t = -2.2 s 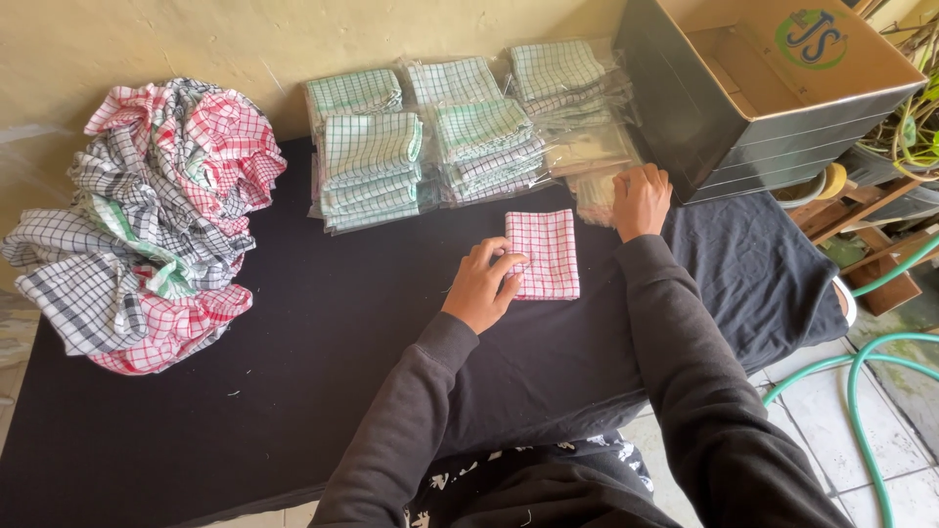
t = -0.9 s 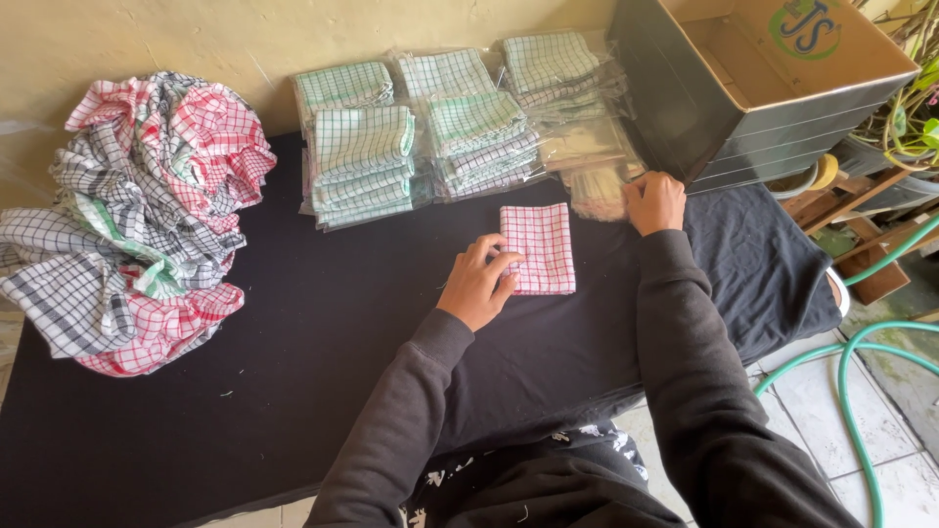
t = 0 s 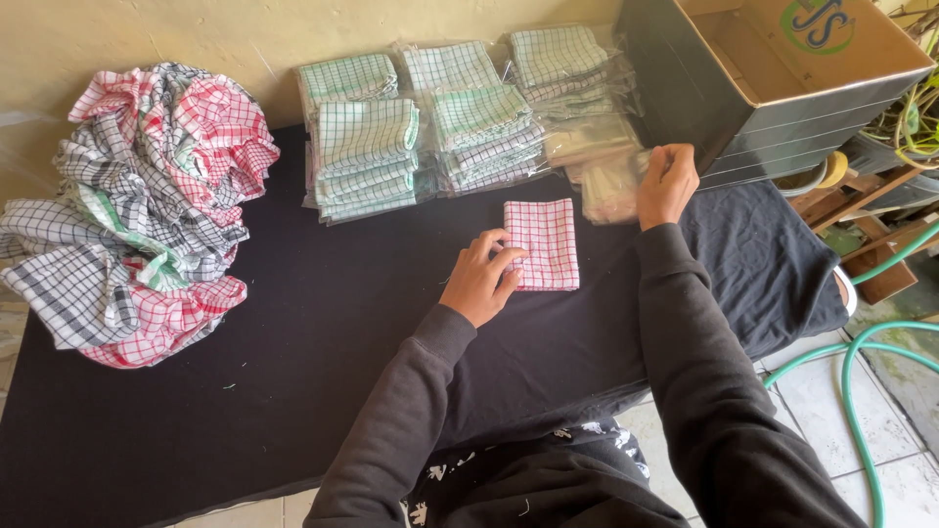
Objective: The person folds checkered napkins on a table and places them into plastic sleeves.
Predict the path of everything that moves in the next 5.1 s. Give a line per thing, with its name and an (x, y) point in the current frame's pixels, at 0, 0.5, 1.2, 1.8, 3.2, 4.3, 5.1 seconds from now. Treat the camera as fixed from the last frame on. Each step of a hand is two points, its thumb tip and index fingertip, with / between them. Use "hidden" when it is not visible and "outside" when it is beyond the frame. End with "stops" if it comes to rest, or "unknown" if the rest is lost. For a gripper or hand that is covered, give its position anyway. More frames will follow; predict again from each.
clear plastic sleeve: (616, 185) (640, 183) (565, 224) (563, 259) (497, 241) (468, 261) (448, 244)
left hand: (518, 273)/(523, 258) (518, 271)/(524, 256) (532, 263)/(487, 199) (501, 244)/(469, 211) (435, 222)/(433, 206) (426, 210)/(430, 208) (414, 209)/(427, 199)
right hand: (661, 148)/(662, 156) (715, 141)/(701, 139) (626, 151)/(618, 156) (621, 197)/(650, 189) (604, 176)/(622, 152) (477, 259)/(457, 219) (485, 221)/(487, 232)

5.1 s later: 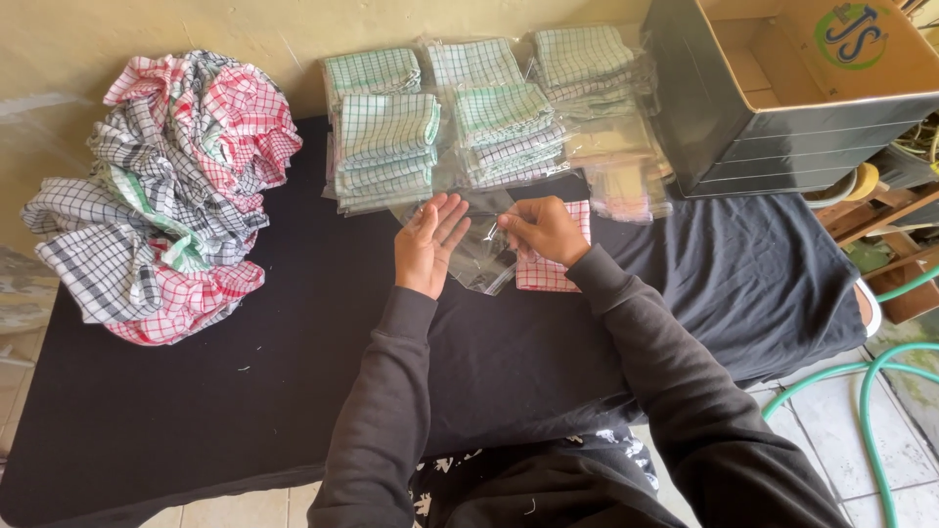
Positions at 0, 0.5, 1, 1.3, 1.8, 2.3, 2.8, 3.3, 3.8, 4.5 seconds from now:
clear plastic sleeve: (464, 241) (440, 231) (438, 229) (449, 230) (453, 228) (455, 232) (465, 231) (469, 233) (460, 250) (467, 231)
left hand: (432, 204)/(445, 195) (391, 209)/(401, 198) (387, 208)/(397, 200) (407, 207)/(413, 199) (440, 208)/(441, 193) (405, 207)/(430, 196) (425, 209)/(446, 199) (428, 208)/(441, 198) (421, 214)/(424, 212) (422, 206)/(427, 219)
right hand: (502, 219)/(503, 230) (480, 249)/(473, 253) (483, 242)/(454, 223) (489, 240)/(455, 223) (494, 238)/(457, 226) (502, 252)/(463, 230) (486, 239)/(464, 233) (485, 243)/(457, 221) (472, 266)/(442, 258) (484, 249)/(452, 227)

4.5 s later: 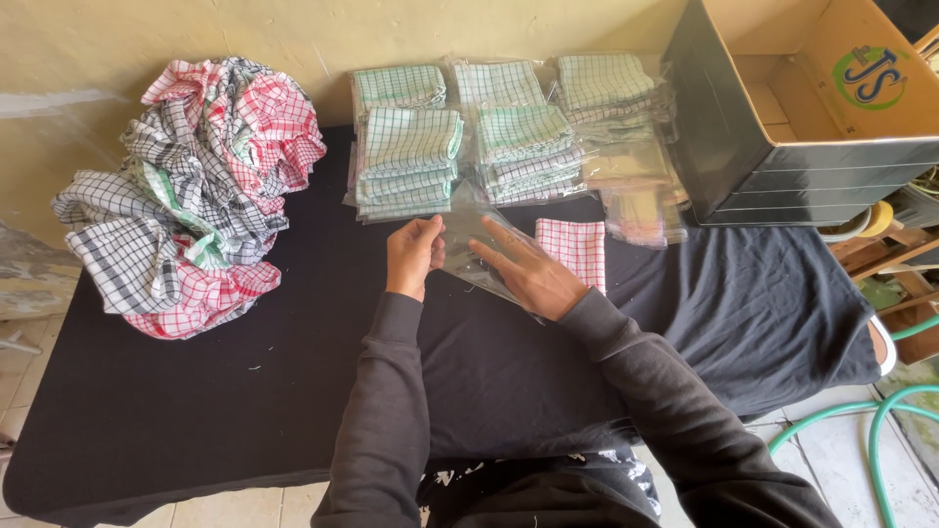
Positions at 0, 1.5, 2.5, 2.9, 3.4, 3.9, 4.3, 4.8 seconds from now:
red and white checkered napkin: (572, 255) (572, 255) (566, 261) (560, 248) (510, 277) (501, 277) (501, 282) (509, 278)
clear plastic sleeve: (484, 246) (430, 228) (437, 235) (417, 221) (422, 215) (427, 178) (438, 183) (445, 194)
left hand: (441, 220)/(444, 233) (419, 206)/(399, 188) (428, 215)/(418, 179) (407, 212)/(390, 181) (436, 230)/(409, 184) (456, 237)/(435, 183) (475, 247)/(467, 191) (498, 243)/(490, 197)
right hand: (500, 265)/(470, 242) (563, 223)/(558, 201) (580, 242)/(598, 245) (568, 228)/(565, 212) (518, 231)/(505, 239) (513, 239)/(497, 240) (511, 237)/(497, 246) (513, 229)/(502, 240)

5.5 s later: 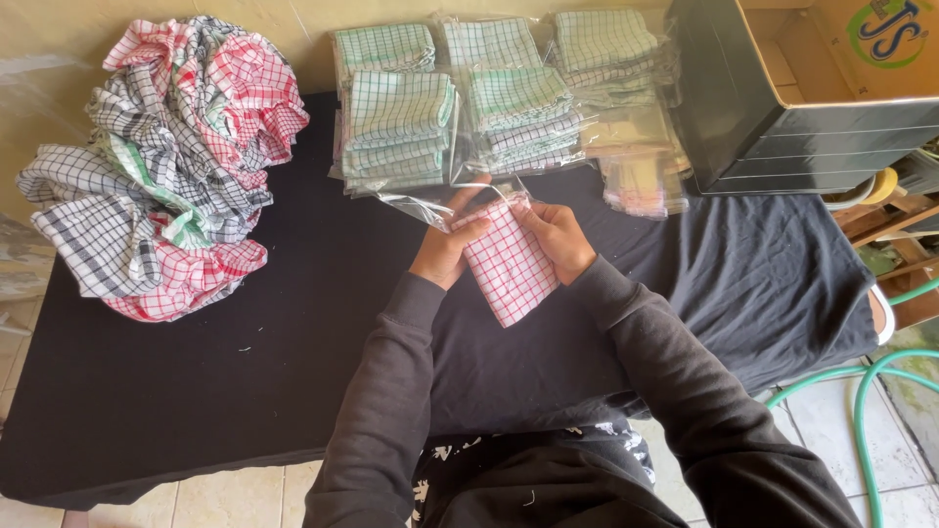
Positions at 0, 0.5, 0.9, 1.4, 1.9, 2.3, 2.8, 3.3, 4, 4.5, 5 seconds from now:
red and white checkered napkin: (506, 261) (506, 247) (500, 238) (491, 229) (496, 233) (473, 210) (464, 208) (473, 201) (497, 197) (502, 201) (500, 187)
clear plastic sleeve: (437, 166) (432, 160) (431, 160) (431, 162) (440, 161) (425, 173) (423, 176) (434, 176) (458, 177) (477, 181) (487, 182)
left hand: (493, 223)/(487, 176) (481, 219)/(479, 183) (455, 199)/(473, 168) (461, 196)/(468, 181) (481, 202)/(494, 179) (428, 180)/(447, 173) (421, 183)/(448, 174) (410, 192)/(460, 171) (444, 188)/(451, 173) (453, 197)/(446, 182) (452, 187)/(450, 176)
right hand: (510, 204)/(501, 217) (524, 202)/(534, 206) (523, 210)/(533, 202) (532, 211)/(535, 202) (532, 209)/(536, 202) (530, 212)/(529, 190) (493, 236)/(476, 211) (514, 216)/(496, 198) (522, 202)/(510, 188) (516, 204)/(509, 195) (512, 203)/(506, 198)

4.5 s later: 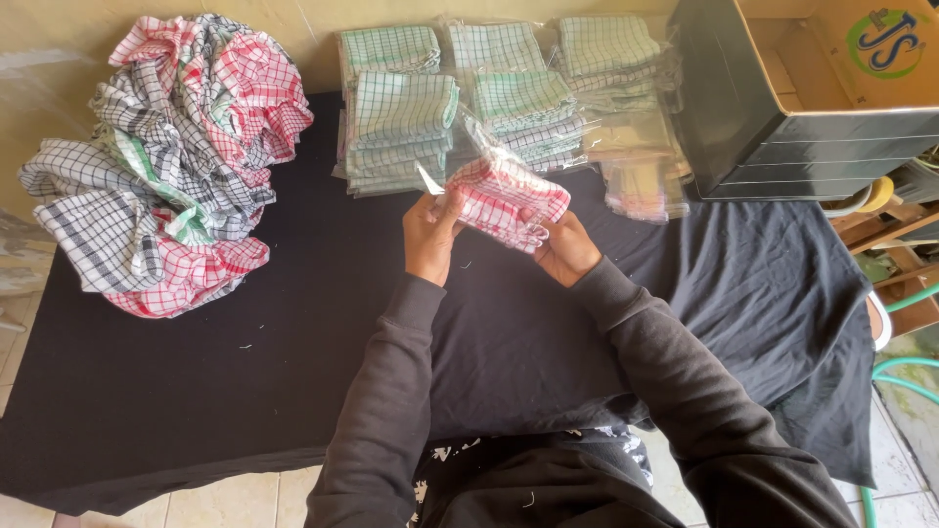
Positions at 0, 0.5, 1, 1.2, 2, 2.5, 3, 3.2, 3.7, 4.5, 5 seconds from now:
red and white checkered napkin: (506, 202) (504, 189) (503, 179) (505, 184) (510, 180) (451, 220) (456, 210) (452, 215) (447, 208) (491, 197) (484, 231)
clear plastic sleeve: (481, 182) (491, 183) (500, 179) (502, 184) (507, 180) (443, 215) (449, 210) (446, 212) (447, 210) (497, 203) (496, 233)
left hand: (457, 198)/(449, 183) (456, 187)/(454, 176) (487, 201)/(468, 176) (481, 200)/(459, 175) (493, 194)/(456, 166) (406, 179)/(435, 161) (413, 180)/(458, 156) (407, 180)/(442, 157) (413, 175)/(449, 155) (435, 179)/(414, 159) (458, 207)/(450, 210)
right hand: (520, 206)/(513, 197) (516, 205)/(510, 199) (511, 199)/(516, 195) (517, 197)/(521, 203) (527, 193)/(526, 193) (473, 252)/(457, 228) (477, 245)/(449, 225) (474, 246)/(448, 223) (478, 239)/(458, 211) (503, 215)/(495, 210) (496, 239)/(494, 229)

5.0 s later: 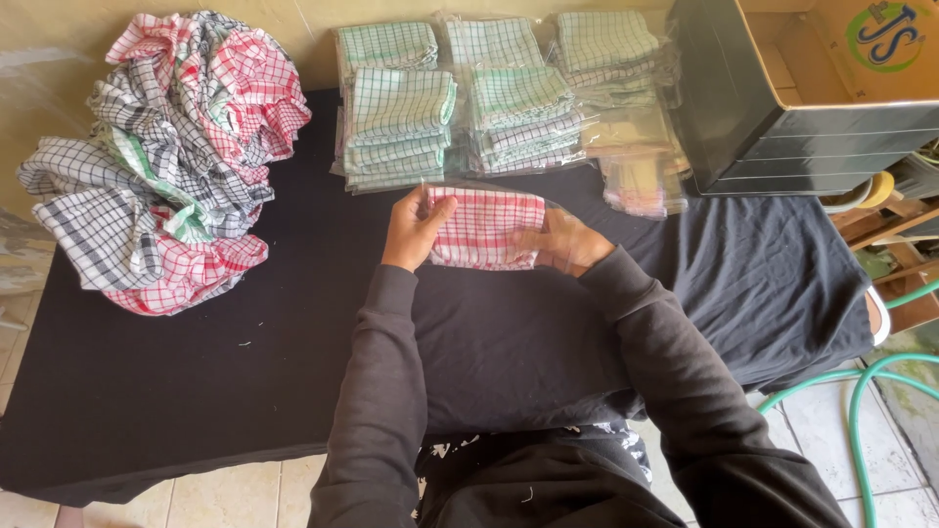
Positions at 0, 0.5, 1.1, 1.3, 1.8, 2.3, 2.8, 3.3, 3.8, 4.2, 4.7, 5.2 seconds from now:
red and white checkered napkin: (484, 227) (479, 228) (475, 208) (475, 210) (477, 228) (473, 226) (481, 229) (497, 190) (522, 199) (578, 228) (507, 179) (534, 174)
clear plastic sleeve: (496, 229) (491, 228) (490, 207) (490, 209) (487, 225) (482, 224) (490, 225) (501, 186) (525, 196) (581, 225) (512, 167) (540, 159)
left hand: (458, 204)/(450, 206) (446, 193)/(442, 202) (446, 188)/(449, 182) (444, 188)/(445, 185) (456, 203)/(449, 181) (494, 245)/(477, 199) (505, 220)/(478, 196) (501, 172)/(490, 149) (525, 185)/(513, 167) (539, 197)/(548, 200) (473, 180)/(469, 177) (464, 178)/(467, 172)
right hand: (496, 235)/(494, 225) (500, 254)/(501, 226) (566, 171)/(535, 182) (541, 197)/(540, 199) (541, 222)/(543, 226) (546, 216)/(548, 218) (544, 208)/(545, 209) (547, 186)/(558, 153) (563, 164)/(545, 163) (617, 217)/(563, 159) (533, 188)/(536, 158) (560, 170)/(564, 176)

